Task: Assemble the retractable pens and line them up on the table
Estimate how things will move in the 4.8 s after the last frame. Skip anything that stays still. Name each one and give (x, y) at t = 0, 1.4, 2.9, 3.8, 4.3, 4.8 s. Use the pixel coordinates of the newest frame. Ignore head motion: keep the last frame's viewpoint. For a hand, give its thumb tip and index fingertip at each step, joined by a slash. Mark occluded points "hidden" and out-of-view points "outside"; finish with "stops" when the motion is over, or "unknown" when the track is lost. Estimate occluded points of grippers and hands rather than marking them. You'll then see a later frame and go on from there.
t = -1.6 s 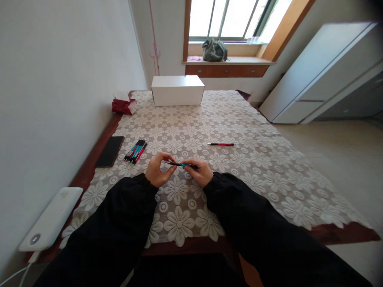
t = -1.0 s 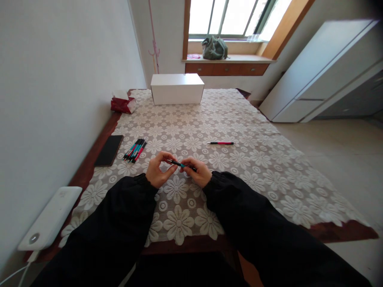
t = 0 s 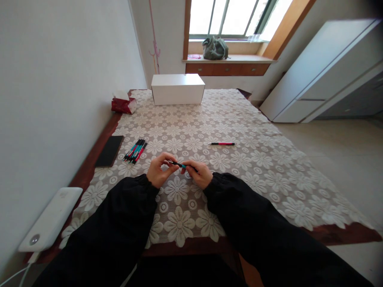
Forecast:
teal and black retractable pen: (183, 167) (183, 165) (184, 165) (184, 164) (184, 163) (186, 160)
left hand: (179, 167)/(175, 163) (178, 165)/(175, 158) (176, 161)/(172, 158) stops
right hand: (185, 168)/(180, 169) (184, 169)/(184, 168) (183, 170)/(184, 167) (185, 168)/(186, 166) (187, 166)/(186, 168) (190, 162)/(188, 162)

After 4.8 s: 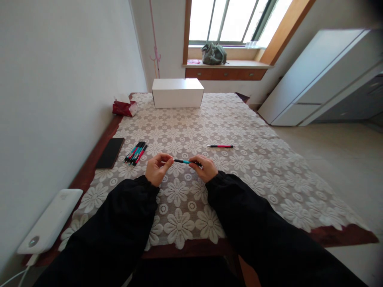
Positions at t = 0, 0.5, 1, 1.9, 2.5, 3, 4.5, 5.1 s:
teal and black retractable pen: (186, 162) (186, 166) (217, 147) (221, 149) stops
red pen barrel with black clicker: (142, 154) (142, 154) (142, 154) (143, 154) (144, 153) (144, 153) (188, 172) (189, 175)
black pen grip section with silver tip: (136, 163) (136, 163) (136, 163) hidden hidden hidden (179, 174) (181, 177)
left hand: (174, 160)/(171, 160) (175, 165)/(171, 175) (176, 168)/(175, 170) (149, 154)/(148, 152) (146, 155)/(143, 152) (147, 155)/(143, 155) (180, 176)/(181, 178) (180, 174)/(177, 179)
right hand: (189, 164)/(188, 165) (188, 165)/(187, 166) (221, 148)/(218, 144) (225, 151)/(218, 146) (226, 152)/(217, 145) (226, 145)/(219, 140) (187, 176)/(189, 178) (185, 177)/(187, 177)

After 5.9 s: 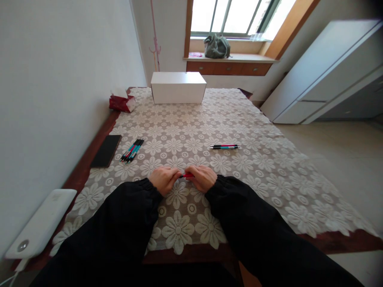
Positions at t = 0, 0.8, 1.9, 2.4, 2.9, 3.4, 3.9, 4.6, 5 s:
red pen barrel with black clicker: (190, 175) (189, 177) (200, 164) (201, 162) (209, 161) stops
black pen grip section with silver tip: (181, 176) (181, 177) (176, 171) (178, 173) (179, 174) (177, 171) (168, 165) (172, 167) (174, 168)
thin white ink refill: hidden hidden (188, 168) (190, 172) (185, 174) (185, 171) (188, 169) (183, 174) (184, 174)
left hand: (180, 174)/(177, 179) (180, 173)/(178, 180) (175, 167)/(176, 172) (177, 169)/(179, 174) (178, 171)/(180, 175) (176, 170)/(179, 171) (169, 167)/(169, 165) (179, 176)/(178, 177) (175, 175)/(175, 174)
right hand: (186, 178)/(186, 176) (185, 178)/(184, 178) (199, 163)/(196, 165) (199, 162)/(197, 162) (187, 175)/(185, 174) (191, 170)/(189, 174) (192, 169)/(190, 172) (187, 175)/(187, 176) (191, 173)/(190, 172)

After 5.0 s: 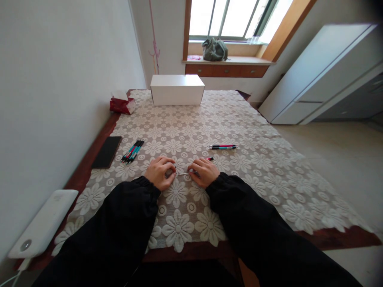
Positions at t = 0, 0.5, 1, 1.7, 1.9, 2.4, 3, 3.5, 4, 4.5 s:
left hand: (174, 174)/(175, 173) (173, 176)/(174, 174) (169, 176)/(173, 172) (164, 172)/(169, 172) (169, 173)/(173, 171) (175, 175)/(175, 176) (176, 174)/(177, 175) (181, 175)/(182, 175) (182, 174)/(182, 173) (173, 170)/(175, 168)
right hand: (190, 172)/(189, 172) (191, 170)/(190, 172) (189, 172)/(188, 171) (190, 172)/(188, 172) (189, 172)/(189, 172) (190, 171)/(190, 173) (188, 172)/(188, 174) (185, 177)/(183, 177) (186, 175)/(183, 176) (190, 171)/(188, 172)

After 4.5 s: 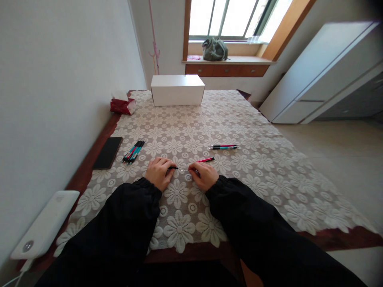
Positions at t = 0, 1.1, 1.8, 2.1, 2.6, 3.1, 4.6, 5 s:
red pen barrel with black clicker: (206, 160) (206, 160) (206, 160) (206, 160) (206, 160) hidden (189, 174) (190, 175)
left hand: (174, 170)/(176, 168) (180, 176)/(182, 173) (179, 172)/(179, 169) (179, 175)/(181, 172) (181, 178)/(184, 175) (176, 172)/(180, 171) (181, 176)/(180, 177) (181, 175)/(180, 174)
right hand: (190, 171)/(189, 172) (191, 176)/(183, 167) (192, 170)/(191, 170) (190, 172)/(190, 176) (188, 174)/(189, 177) (197, 164)/(193, 163) (187, 174)/(183, 175) (187, 176)/(184, 174)

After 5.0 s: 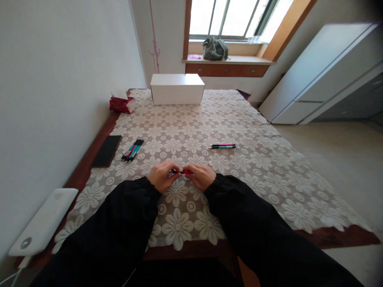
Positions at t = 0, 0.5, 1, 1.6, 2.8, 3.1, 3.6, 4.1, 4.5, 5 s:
red pen barrel with black clicker: (189, 172) (189, 172) (189, 171) (189, 171) (190, 170) (190, 170) (190, 168) (206, 157) (221, 154) (225, 150)
black pen grip section with silver tip: (177, 172) (178, 170) (179, 171) (180, 170) (182, 170) (181, 170) (181, 168) (196, 158) (211, 156) (215, 149)
left hand: (180, 174)/(178, 173) (180, 172)/(181, 167) (182, 173)/(179, 166) (179, 169)/(176, 170) (178, 170)/(177, 172) (178, 171)/(178, 170) (177, 170)/(176, 170) (172, 166)/(174, 163) (157, 155)/(156, 152) (141, 153)/(144, 148)
right hand: (185, 175)/(183, 172) (185, 172)/(184, 172) (186, 171)/(184, 172) (186, 172)/(184, 172) (186, 171)/(184, 171) (186, 172)/(184, 171) (187, 170)/(186, 169) (202, 157)/(201, 158) (218, 151)/(218, 153) (226, 150)/(225, 150)

